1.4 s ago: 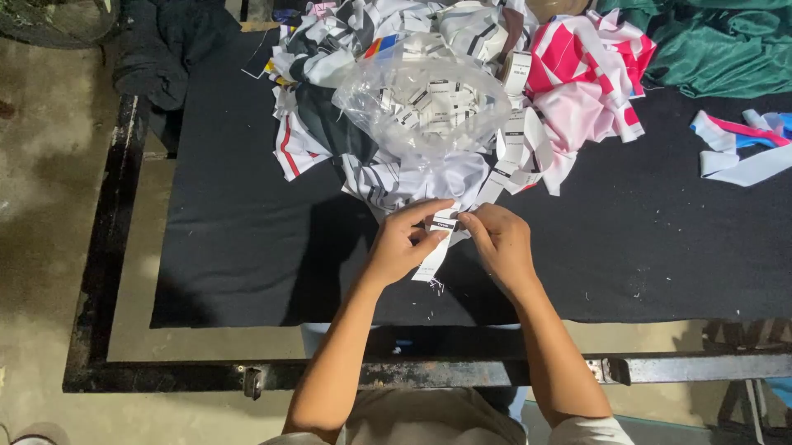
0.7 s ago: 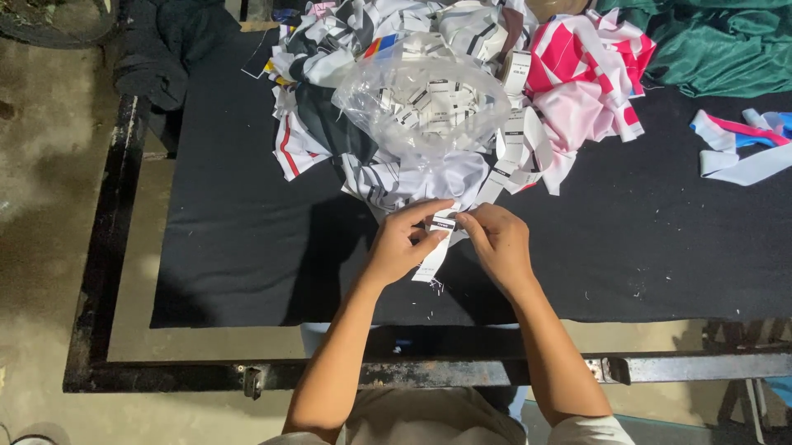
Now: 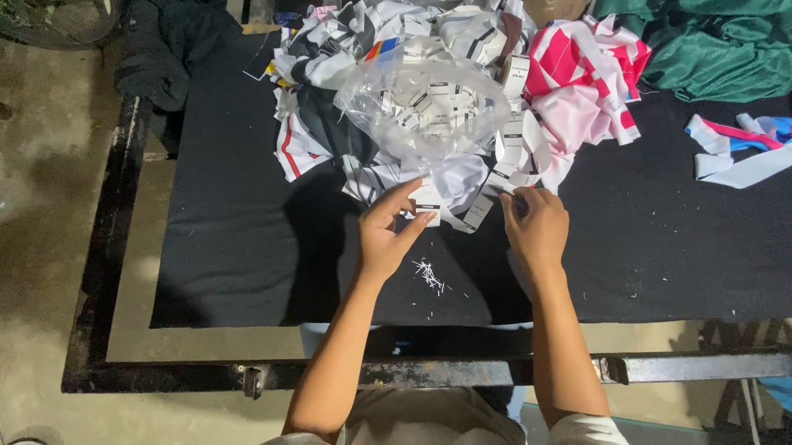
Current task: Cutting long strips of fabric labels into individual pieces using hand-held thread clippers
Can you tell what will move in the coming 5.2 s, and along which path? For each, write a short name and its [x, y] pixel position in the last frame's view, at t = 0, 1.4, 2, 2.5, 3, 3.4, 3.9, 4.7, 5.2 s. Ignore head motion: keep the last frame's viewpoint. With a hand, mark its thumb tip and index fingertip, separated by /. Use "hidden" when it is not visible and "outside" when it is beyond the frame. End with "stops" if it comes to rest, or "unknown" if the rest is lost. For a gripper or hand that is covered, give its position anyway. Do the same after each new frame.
long white label strip: [483, 204] [494, 185] [498, 183] [495, 185] [492, 186] [494, 186] [495, 186] [491, 188] [470, 219]
short white label piece: hidden [452, 223] [448, 213] [448, 218] [454, 222] [463, 222] [433, 220] [437, 237] [434, 123]
left hand: [432, 215]/[418, 181] [436, 213]/[426, 186] [442, 212]/[431, 185] [445, 224]/[436, 189] [435, 214]/[434, 188] [439, 223]/[432, 183] [446, 218]/[437, 188] [437, 210]/[440, 200] [424, 200]/[427, 190]
right hand: [506, 195]/[515, 194] [445, 222]/[465, 209] [449, 217]/[454, 217] [454, 223]/[463, 233] [470, 219]/[471, 238] [462, 220]/[463, 228] [454, 220]/[462, 230] [443, 231]/[439, 230] [421, 131]/[424, 122]

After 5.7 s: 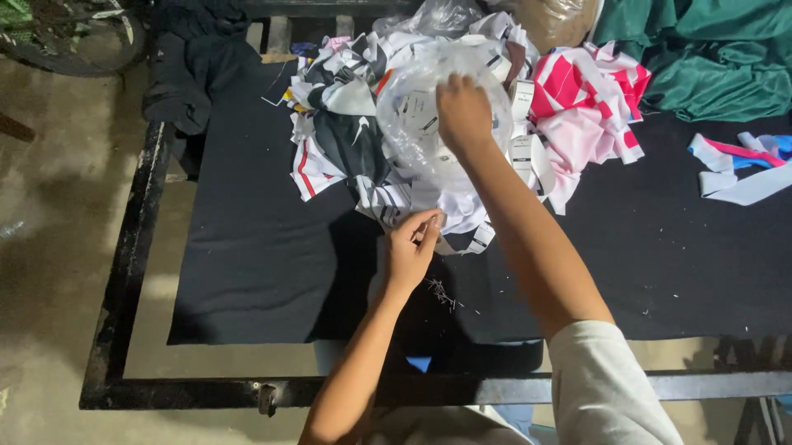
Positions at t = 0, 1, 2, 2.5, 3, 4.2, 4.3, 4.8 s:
long white label strip: [480, 237] [463, 225] [482, 186] [492, 184] [492, 185] [468, 210] [470, 213] [435, 219]
left hand: [436, 222]/[441, 211] [447, 231]/[455, 217] [367, 200]/[359, 187] [385, 202]/[373, 184] [387, 202]/[374, 184] [422, 217]/[417, 205] [452, 231]/[451, 215] [352, 198]/[338, 187]
right hand: [456, 103]/[448, 98] [478, 225]/[455, 198] [607, 207]/[594, 174] [613, 201]/[599, 174] [614, 200]/[601, 174] [495, 231]/[508, 205] [468, 247]/[481, 209] [491, 237]/[500, 251]

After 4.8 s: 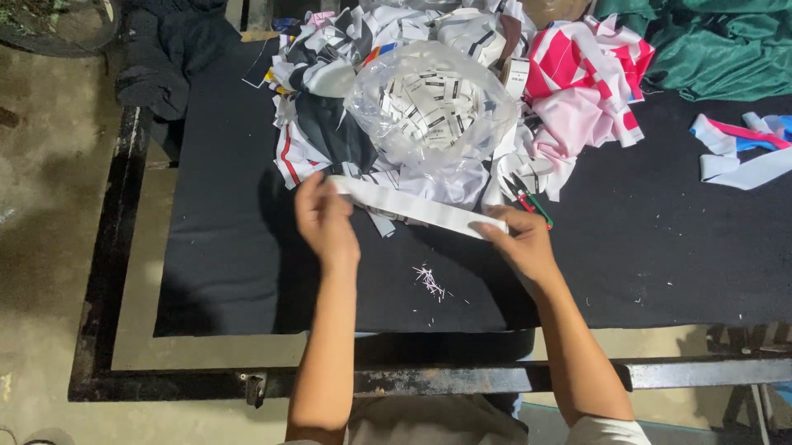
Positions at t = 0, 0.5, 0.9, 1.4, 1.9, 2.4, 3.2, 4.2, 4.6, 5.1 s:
long white label strip: [421, 209] [459, 239] [451, 242] [456, 237] [463, 225] [454, 210] [467, 202] [447, 193] [448, 223] [458, 225]
left hand: [333, 188]/[319, 176] [456, 254]/[466, 212] [461, 258]/[451, 213] [447, 237]/[449, 223] [457, 238]/[459, 222] [391, 219]/[400, 203] [389, 201]/[391, 195] [350, 184]/[360, 191] [330, 182]/[342, 189] [356, 187]/[363, 190]
right hand: [478, 227]/[488, 241] [457, 251]/[475, 217] [463, 255]/[473, 228] [452, 248]/[479, 232] [465, 228]/[467, 219] [522, 204]/[524, 222] [550, 199]/[546, 195] [554, 195]/[548, 204] [542, 192]/[535, 179] [542, 210]/[547, 203]

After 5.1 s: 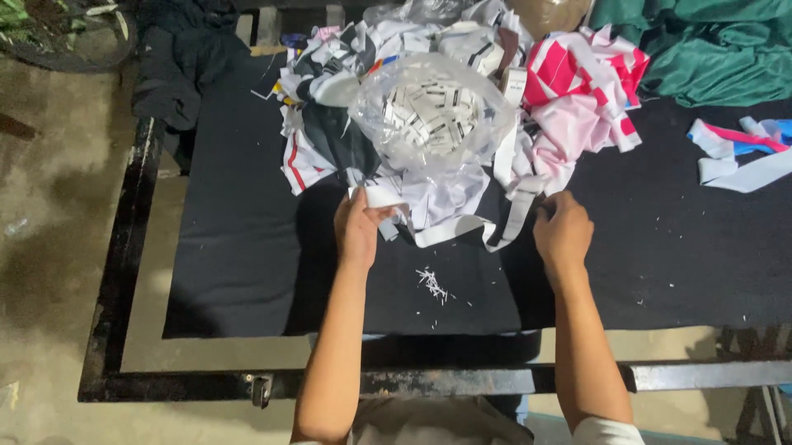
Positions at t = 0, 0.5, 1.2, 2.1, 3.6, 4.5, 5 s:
red and green thread clippers: [544, 208] [604, 187] [480, 239] [482, 242] [537, 219] [515, 230] [502, 232]
long white label strip: [460, 226] [462, 223] [484, 221] [440, 222] [465, 227] [456, 206] [441, 213]
left hand: [361, 190]/[367, 193] [386, 193]/[385, 191] [433, 236]/[447, 229] [424, 232]/[440, 233] [381, 201]/[384, 188] [408, 228]/[434, 224] [449, 235]/[448, 225]
right hand: [543, 213]/[548, 206] [592, 203]/[612, 187] [453, 237]/[439, 206] [454, 239]/[442, 210] [499, 216]/[495, 213] [501, 227]/[482, 195] [477, 234]/[457, 202]

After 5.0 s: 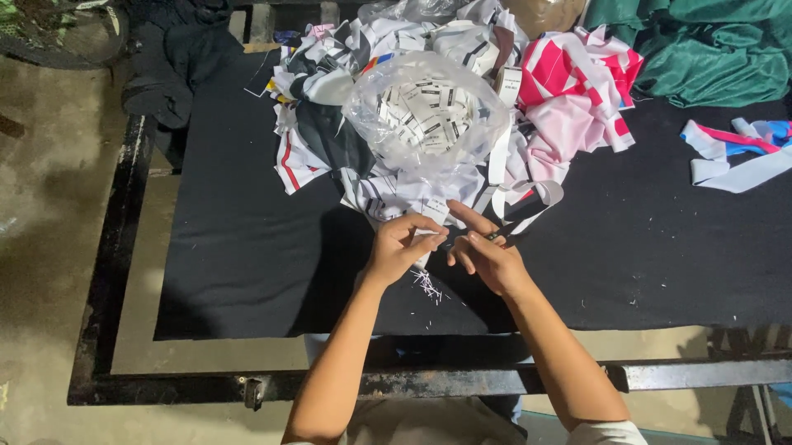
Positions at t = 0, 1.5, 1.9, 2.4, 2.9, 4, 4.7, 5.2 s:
red and green thread clippers: [497, 235] [464, 226] [455, 230] stops
left hand: [444, 237]/[443, 228] [434, 230]/[434, 203] [447, 240]/[448, 211] stops
right hand: [472, 236]/[452, 204] [473, 214]/[466, 237] [465, 221]/[468, 247] [465, 221]/[469, 247] [464, 221]/[468, 248] [465, 223]/[469, 241] stops

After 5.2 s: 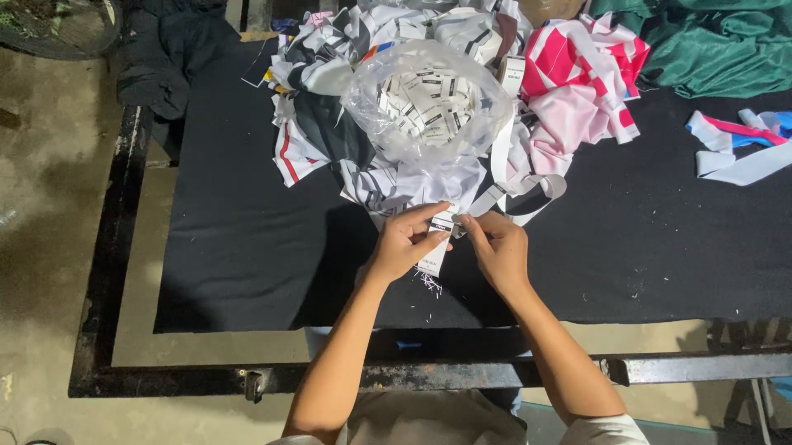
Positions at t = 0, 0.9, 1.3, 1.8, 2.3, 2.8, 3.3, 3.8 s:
red and green thread clippers: [457, 222] [458, 223] [483, 223] [515, 224] stops
long white label strip: [443, 216] [477, 205] [490, 201] stops
short white label piece: hidden [436, 246] [424, 227] [431, 230] [430, 216] [437, 210] [441, 215] [444, 229]
left hand: [449, 233]/[453, 203] [451, 233]/[456, 201] [429, 222]/[426, 192] [440, 220]/[436, 196] [411, 204]/[402, 185] [404, 204]/[397, 190] [424, 211]/[420, 208] [444, 218]/[443, 222]
right hand: [464, 218]/[467, 232] [464, 216]/[465, 229] [490, 212]/[490, 220] [443, 247]/[442, 234] [453, 225]/[450, 228] [478, 213]/[474, 206] [466, 220]/[463, 212] [454, 236]/[451, 230]

